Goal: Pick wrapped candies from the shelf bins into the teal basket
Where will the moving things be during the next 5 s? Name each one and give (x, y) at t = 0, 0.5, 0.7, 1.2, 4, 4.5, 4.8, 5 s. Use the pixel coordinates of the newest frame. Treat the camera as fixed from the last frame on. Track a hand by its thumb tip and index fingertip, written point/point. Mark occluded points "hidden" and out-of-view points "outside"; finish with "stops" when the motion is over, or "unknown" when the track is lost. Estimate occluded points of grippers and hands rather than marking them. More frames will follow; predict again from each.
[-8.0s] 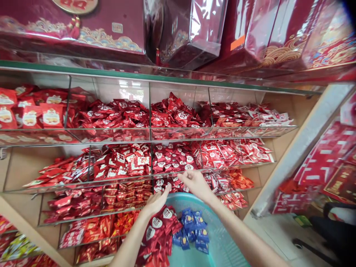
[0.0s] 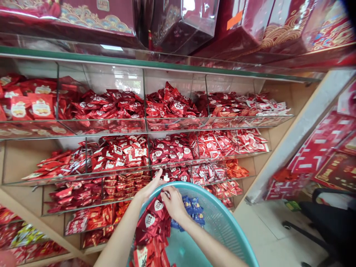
teal plastic basket: (194, 234) (192, 234) (192, 233) (189, 229) (183, 225) (183, 230) stops
dark red candy packet with white label: (166, 196) (162, 199) (162, 199) (160, 198) (158, 199) (159, 199) (160, 199) hidden
dark red candy packet with white label: hidden hidden hidden hidden (157, 154) (165, 155) (164, 175) (154, 204)
right hand: (164, 193)/(161, 192) (164, 190)/(161, 192) (172, 184)/(166, 187) (184, 150)/(180, 146) (155, 158)/(161, 151) (164, 159)/(168, 155) (167, 180)/(171, 179) (158, 210)/(159, 204)

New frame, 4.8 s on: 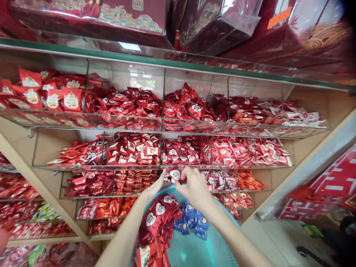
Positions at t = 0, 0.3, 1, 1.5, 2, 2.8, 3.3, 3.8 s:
dark red candy packet with white label: (175, 176) (163, 204) (164, 196) (166, 199) (164, 199) hidden hidden hidden
dark red candy packet with white label: hidden hidden hidden (172, 152) (173, 151) (168, 194) (164, 194) (162, 197)
right hand: (178, 182)/(182, 181) (167, 211)/(168, 205) (162, 194)/(164, 189) (171, 155)/(168, 146) (171, 152)/(171, 143) (165, 197)/(166, 189) (163, 195)/(164, 186) (157, 194)/(163, 189)

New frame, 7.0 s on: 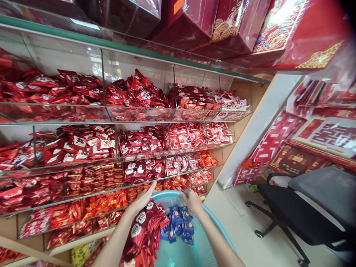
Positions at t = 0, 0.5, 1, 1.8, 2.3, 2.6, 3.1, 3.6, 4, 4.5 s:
teal plastic basket: (181, 239) (196, 212) (196, 209) (196, 209) (195, 208) (194, 207) (194, 206) (195, 211) stops
red and white candy packet: hidden hidden hidden hidden hidden hidden (195, 167) (193, 204) (192, 221) (190, 224)
right hand: (183, 192)/(183, 194) (190, 176)/(190, 177) (188, 175)/(187, 175) (197, 169)/(193, 165) (196, 164)/(193, 164) (197, 163)/(194, 164) (197, 161)/(195, 163) (187, 202)/(186, 199) (186, 220)/(185, 217) (190, 217)/(182, 220)

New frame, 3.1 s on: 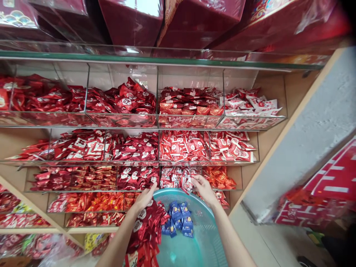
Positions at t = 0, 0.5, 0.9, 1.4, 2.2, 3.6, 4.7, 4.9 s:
teal plastic basket: (180, 237) (180, 244) (181, 247) (181, 248) (181, 247) stops
red and white candy packet: (189, 185) (177, 234) (173, 256) (171, 260) (169, 256) (169, 243) stops
red and white candy packet: hidden hidden hidden hidden hidden hidden (190, 183) (185, 188)
right hand: (192, 179)/(191, 181) (168, 229)/(171, 224) (165, 251)/(166, 247) (173, 250)/(164, 248) (168, 264)/(167, 250) (180, 195)/(181, 196) (196, 180)/(195, 181) (192, 184)/(190, 186)

